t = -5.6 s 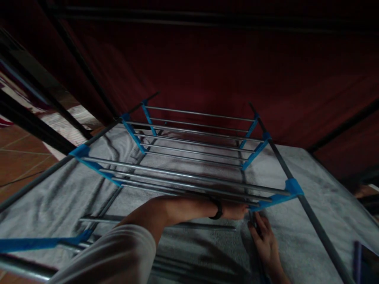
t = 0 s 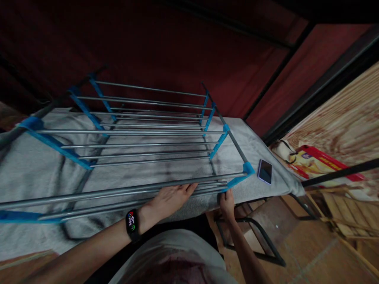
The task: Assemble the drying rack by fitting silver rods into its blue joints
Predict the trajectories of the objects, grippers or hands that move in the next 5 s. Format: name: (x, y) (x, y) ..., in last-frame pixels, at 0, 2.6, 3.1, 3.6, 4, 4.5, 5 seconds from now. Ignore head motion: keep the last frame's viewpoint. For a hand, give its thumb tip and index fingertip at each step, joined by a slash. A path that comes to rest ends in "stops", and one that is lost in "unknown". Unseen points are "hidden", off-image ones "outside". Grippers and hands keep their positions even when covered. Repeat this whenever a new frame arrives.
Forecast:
drying rack with silver rods and blue joints: (151, 150) (158, 155) (151, 157) (150, 159) (148, 158) (143, 158) (144, 156)
silver metal rod: (145, 202) hidden hidden (141, 204) (136, 201) (137, 198) (138, 194)
left hand: (179, 192)/(198, 184) (75, 221)/(84, 219) (23, 213)/(26, 208) (2, 217)/(24, 213) outside/(20, 210) outside/(10, 203) outside/(17, 203)

